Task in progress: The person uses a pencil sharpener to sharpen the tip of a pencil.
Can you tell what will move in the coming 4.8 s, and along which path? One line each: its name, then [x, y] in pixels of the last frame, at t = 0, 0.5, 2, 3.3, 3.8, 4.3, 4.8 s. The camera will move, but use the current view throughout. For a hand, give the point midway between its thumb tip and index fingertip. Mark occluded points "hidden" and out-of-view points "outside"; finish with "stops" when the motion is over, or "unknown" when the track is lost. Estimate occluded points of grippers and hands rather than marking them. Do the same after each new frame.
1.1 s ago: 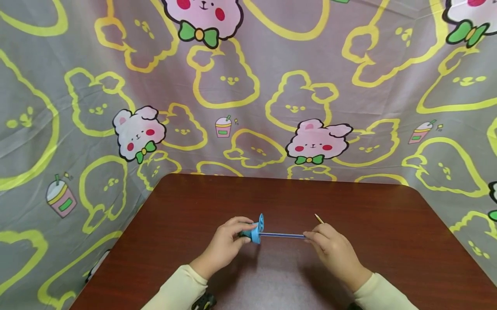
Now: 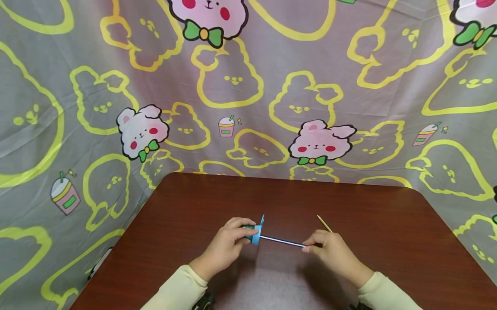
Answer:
blue and white striped pencil: [284, 242] [285, 232] [284, 235] [282, 236] [281, 236] [283, 245] [284, 239]
right hand: [300, 249] [303, 232] [304, 239] [299, 240] [300, 235] [301, 254] [304, 240]

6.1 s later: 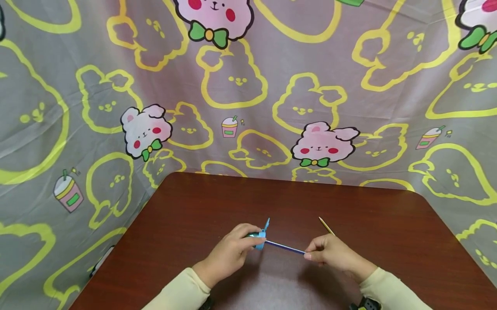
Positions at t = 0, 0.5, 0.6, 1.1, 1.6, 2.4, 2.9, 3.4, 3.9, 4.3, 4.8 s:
blue and white striped pencil: [287, 248] [285, 239] [284, 241] [285, 242] [283, 245] [285, 248] [283, 239] [285, 248] stops
right hand: [304, 256] [304, 241] [302, 242] [301, 248] [301, 252] [302, 258] [301, 241] [303, 256] [300, 252] [302, 252] [301, 258]

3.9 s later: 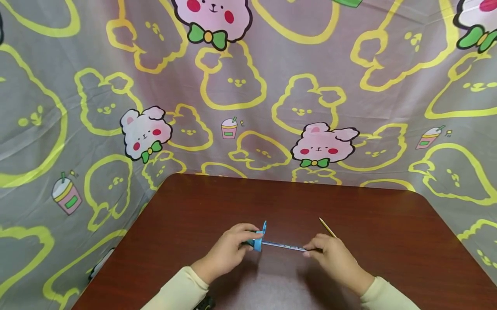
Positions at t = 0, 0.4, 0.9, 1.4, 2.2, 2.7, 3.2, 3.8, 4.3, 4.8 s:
blue pencil sharpener with flip lid: [257, 242] [259, 242] [258, 242] [255, 240] [257, 243] [260, 240] [260, 238] [261, 237] [259, 237] [258, 232]
blue and white striped pencil: [285, 247] [286, 245] [286, 248] [284, 242] [285, 244] [287, 243] [288, 242] [289, 241] stops
right hand: [301, 252] [302, 253] [301, 259] [302, 244] [302, 246] [302, 247] [305, 248] [306, 247] [308, 248] [310, 245]

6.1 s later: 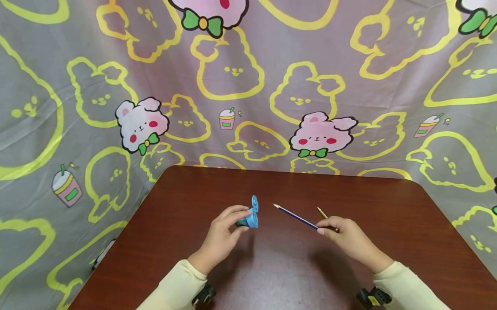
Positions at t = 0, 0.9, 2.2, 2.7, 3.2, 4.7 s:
blue and white striped pencil: [299, 218] [311, 216] [331, 215] [335, 217] [338, 218] [340, 222]
right hand: [317, 230] [327, 230] [345, 229] [347, 232] [351, 232] [353, 237]

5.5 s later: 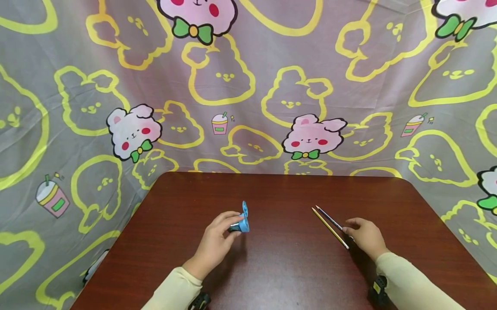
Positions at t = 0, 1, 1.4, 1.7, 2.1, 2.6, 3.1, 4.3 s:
yellow pencil: [330, 227] [330, 227] [330, 227] [331, 228] [330, 228] [329, 225] [326, 220] [314, 214]
right hand: [346, 227] [341, 237] [341, 239] [340, 240] [340, 241] [342, 238] [339, 234] [331, 226]

